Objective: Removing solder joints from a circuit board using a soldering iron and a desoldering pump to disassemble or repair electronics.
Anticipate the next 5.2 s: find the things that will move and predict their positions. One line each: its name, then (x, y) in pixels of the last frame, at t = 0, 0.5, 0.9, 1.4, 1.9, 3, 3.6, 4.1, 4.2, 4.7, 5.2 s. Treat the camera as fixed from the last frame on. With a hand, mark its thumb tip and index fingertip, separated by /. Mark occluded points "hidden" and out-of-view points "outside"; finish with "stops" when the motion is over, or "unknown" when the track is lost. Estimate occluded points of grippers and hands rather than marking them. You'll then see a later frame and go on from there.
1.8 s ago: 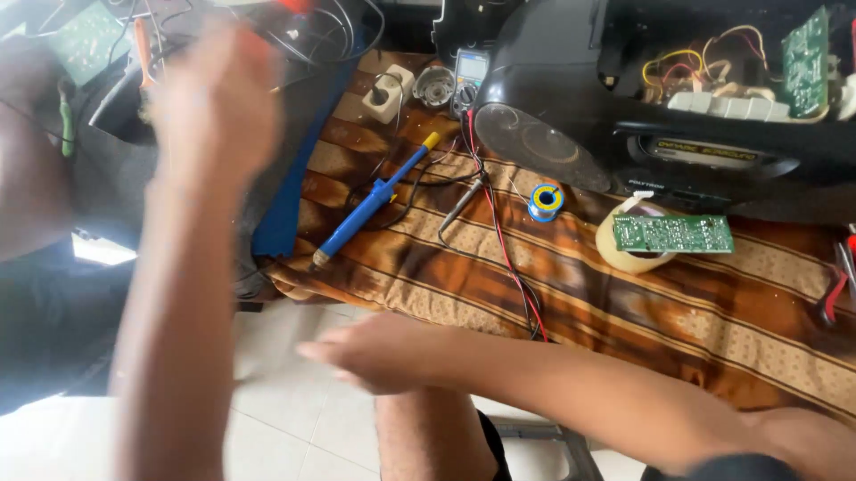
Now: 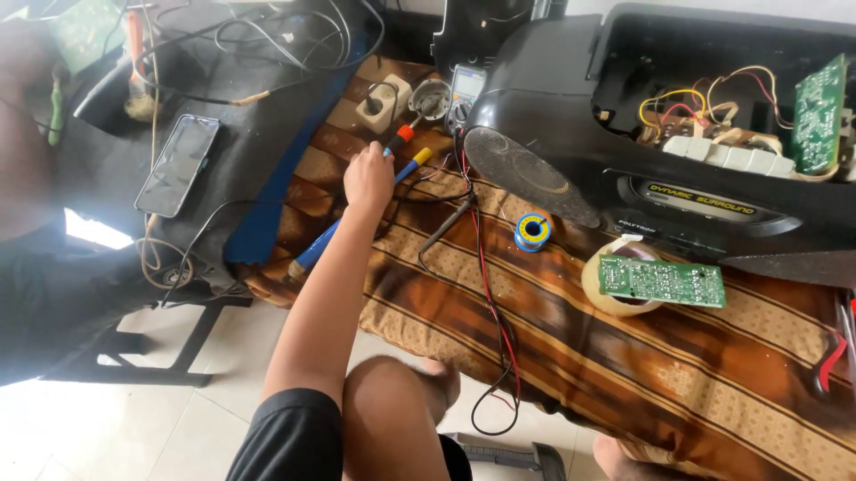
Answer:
green circuit board: (661, 282) (661, 282) (654, 273) (678, 274) (718, 231) (724, 216) (682, 212) (661, 273) (661, 273) (696, 292) (696, 292)
small black electronic component: hidden hidden hidden hidden hidden hidden (762, 262) (779, 267) (778, 267) (781, 267) (740, 264)
left hand: (393, 158)/(379, 158) (494, 170)/(487, 165) (609, 304)/(601, 240) (656, 298)/(646, 265) (659, 249)/(693, 285) (685, 277)/(673, 237) (636, 258)/(642, 242) (624, 289)/(631, 240) (624, 292)/(629, 241) (705, 288)/(711, 244) (740, 272)/(744, 250)

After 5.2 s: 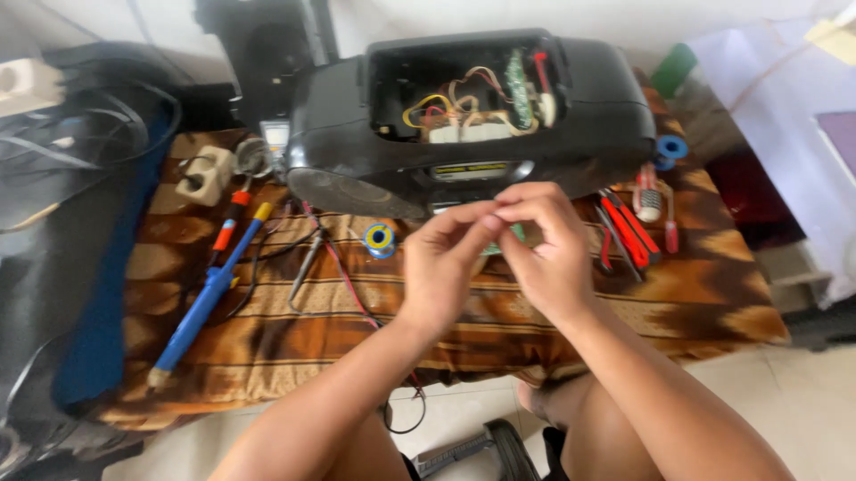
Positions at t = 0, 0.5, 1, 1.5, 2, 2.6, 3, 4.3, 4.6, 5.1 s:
small black electronic component: (492, 214) (472, 208) (490, 217) (488, 223) (491, 230) (471, 210) (463, 206) (465, 204) (460, 206) (453, 210)
red utility knife: (629, 227) (629, 227) (629, 227) (629, 227) (629, 227) (624, 216) (654, 211) (501, 219) (496, 221) (487, 227)
left hand: (499, 219)/(497, 202) (481, 223)/(470, 197) (486, 220)/(493, 226) (490, 227)/(489, 236) (486, 236)/(491, 239) (464, 211)/(472, 214) (459, 211)/(465, 215) (463, 208)/(467, 212) (458, 211)/(464, 213) (451, 216)/(459, 218)
right hand: (494, 217)/(500, 212) (496, 217)/(486, 210) (501, 215)/(497, 216) (496, 217)/(493, 220) (488, 223)/(481, 235) (623, 226)/(630, 220) (637, 221)/(638, 227) (484, 219)/(482, 204) (481, 220)/(478, 209) (479, 222)/(471, 213)

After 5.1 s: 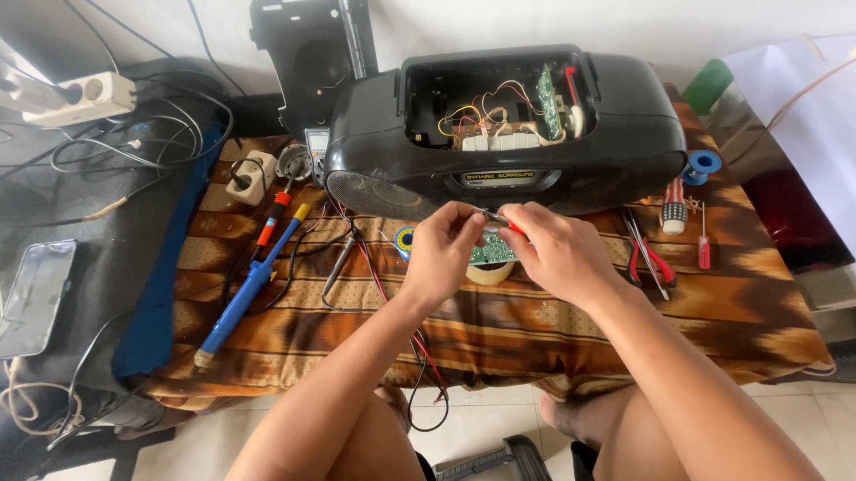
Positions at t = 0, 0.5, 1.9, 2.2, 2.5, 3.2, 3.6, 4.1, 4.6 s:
small black electronic component: (483, 214) (498, 219) (491, 214) (487, 215) (495, 219) (492, 219) (503, 231) (500, 223) (496, 221)
red utility knife: (516, 230) (567, 221) (528, 230) (522, 229) (563, 218) (524, 230) (553, 203) (536, 231) (525, 232)
left hand: (481, 219)/(489, 222) (501, 228)/(499, 226) (492, 218)/(498, 226) (489, 223)/(493, 227) (493, 224)/(498, 229) (490, 222)/(491, 226) (497, 234)/(498, 230) stops
right hand: (508, 226)/(500, 217) (545, 222)/(545, 210) (511, 233)/(511, 219) (518, 222)/(521, 214) (551, 218)/(552, 205) (508, 232)/(509, 222) (531, 208)/(537, 203) (518, 233)/(518, 224) (512, 229)/(517, 223)

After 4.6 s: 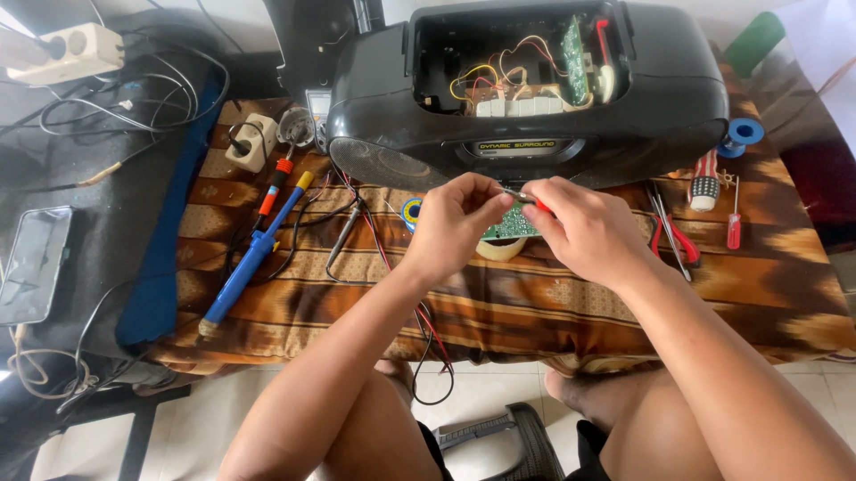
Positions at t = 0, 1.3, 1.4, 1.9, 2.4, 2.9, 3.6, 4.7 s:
small black electronic component: (510, 194) (513, 80) (510, 88) (501, 136) (484, 137) (485, 142) (487, 146) (495, 149)
red utility knife: (543, 207) (575, 89) (579, 111) (558, 144) (551, 153) (561, 154) (565, 157) (558, 161)
left hand: (512, 201)/(507, 200) (509, 78)/(507, 80) (508, 96)/(502, 95) (503, 140)/(500, 142) (478, 140)/(493, 153) (480, 144)/(492, 154) (486, 150)/(496, 158) (495, 155)/(488, 155)
right hand: (527, 202)/(532, 196) (543, 70)/(537, 65) (543, 85)/(539, 79) (506, 126)/(504, 119) (502, 137)/(502, 132) (507, 134)/(507, 130) (507, 141)/(507, 138) (509, 142)/(501, 137)

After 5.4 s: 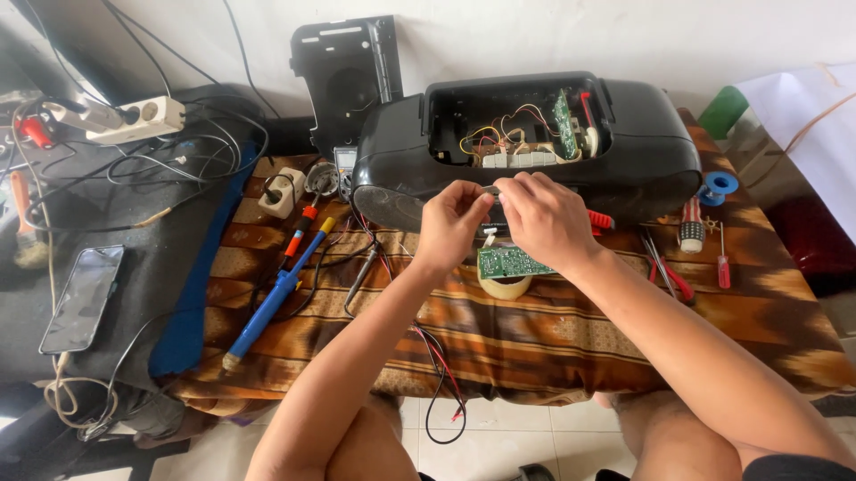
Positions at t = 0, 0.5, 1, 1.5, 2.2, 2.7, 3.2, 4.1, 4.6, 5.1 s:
red utility knife: (551, 206) (550, 205) (551, 207) (553, 209) (548, 207) (547, 210) (537, 197) (539, 210) stops
left hand: (492, 198)/(489, 200) (492, 199)/(489, 201) (492, 197)/(491, 202) (489, 196)/(489, 198) (486, 198)/(483, 199) (488, 198)/(485, 200) (490, 197)/(490, 199) (478, 194)/(495, 211) stops

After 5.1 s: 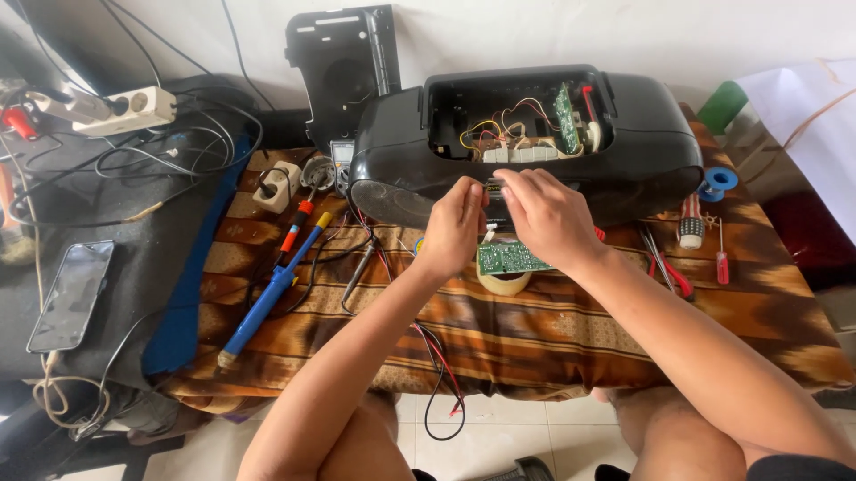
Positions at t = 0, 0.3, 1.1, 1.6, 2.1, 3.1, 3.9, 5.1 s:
small black electronic component: (483, 186) (482, 186) hidden hidden (484, 192) (485, 194) (494, 194) (498, 195)
red utility knife: (547, 208) (547, 208) (580, 200) (621, 282) (621, 282) (621, 282) (621, 282) hidden
red-handled needle-nose pliers: (665, 267) (665, 267) (665, 267) (665, 267) (665, 261) (652, 226) (526, 193) (535, 209)
left hand: (478, 186)/(488, 206) (476, 187)/(487, 206) (464, 187)/(480, 204) (467, 189)/(478, 200) (478, 193)/(483, 199) (481, 196)/(483, 196) (496, 200)/(489, 194) (497, 203)/(497, 196)
right hand: (503, 189)/(496, 175) (501, 189)/(494, 175) (547, 190)/(547, 193) (623, 214)/(618, 224) (634, 283)/(660, 295) (656, 226)/(661, 236) (558, 207)/(547, 213) (532, 227)/(536, 234)

